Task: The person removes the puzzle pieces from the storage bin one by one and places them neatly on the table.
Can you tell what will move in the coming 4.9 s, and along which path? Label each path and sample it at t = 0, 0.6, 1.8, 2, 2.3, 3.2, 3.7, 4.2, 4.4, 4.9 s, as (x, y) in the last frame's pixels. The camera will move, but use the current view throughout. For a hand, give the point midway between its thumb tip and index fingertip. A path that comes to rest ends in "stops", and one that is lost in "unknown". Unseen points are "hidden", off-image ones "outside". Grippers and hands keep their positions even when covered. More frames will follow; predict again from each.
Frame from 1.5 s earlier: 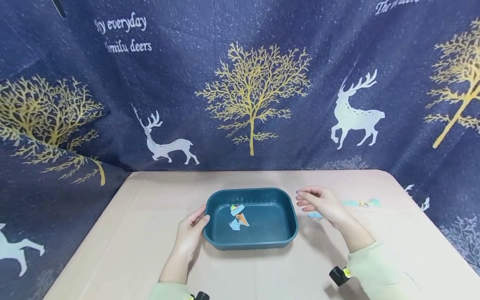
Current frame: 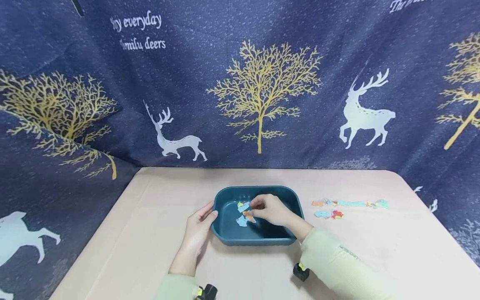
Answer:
orange puzzle piece: (249, 217) (247, 215) (256, 213) (257, 211) (260, 207) (288, 199) (302, 196) (313, 197) (319, 197) (334, 200)
right hand: (249, 210) (247, 215) (254, 209) (257, 209) (262, 206) (293, 195) (309, 193) (318, 195) (322, 195) (338, 198)

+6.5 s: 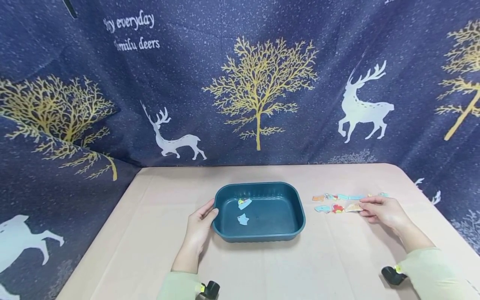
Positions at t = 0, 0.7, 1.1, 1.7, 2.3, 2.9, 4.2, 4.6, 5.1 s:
right hand: (361, 204) (364, 202) (356, 197) (336, 195) (316, 193) (298, 190) (254, 201) (244, 205) (245, 204)

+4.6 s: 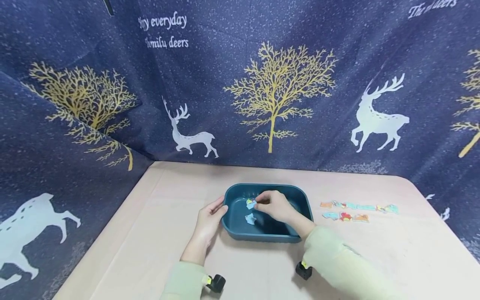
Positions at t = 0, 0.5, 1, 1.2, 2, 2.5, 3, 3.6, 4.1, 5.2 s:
blue and yellow puzzle piece: (251, 203) (252, 202) (252, 203) (252, 205) (255, 207) (259, 205) (283, 196) (311, 203) (330, 209) (365, 216)
right hand: (254, 204) (255, 203) (251, 206) (251, 207) (258, 209) (264, 206) (287, 196) (317, 203) (335, 207) (373, 214)

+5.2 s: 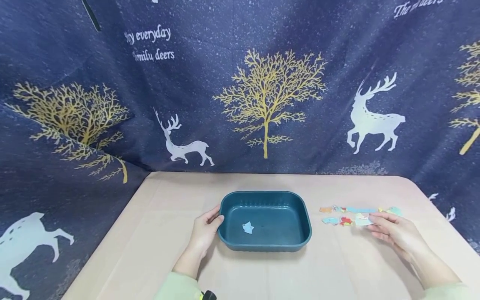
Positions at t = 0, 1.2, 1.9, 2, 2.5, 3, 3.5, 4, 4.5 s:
blue and yellow puzzle piece: (363, 220) (379, 221) stops
right hand: (372, 217) (392, 216) (337, 200) (326, 200) (295, 202) (267, 213) (247, 222) (247, 226) (246, 231)

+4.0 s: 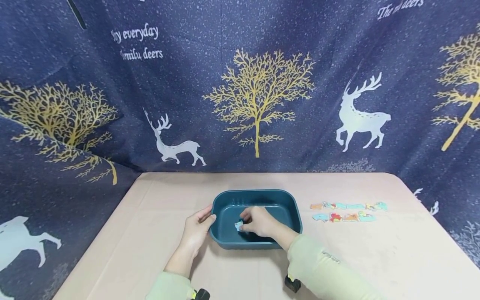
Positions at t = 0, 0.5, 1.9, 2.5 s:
small light blue puzzle piece: (239, 225) (240, 228) (264, 215) (283, 207)
right hand: (239, 225) (238, 230) (262, 211) (286, 201)

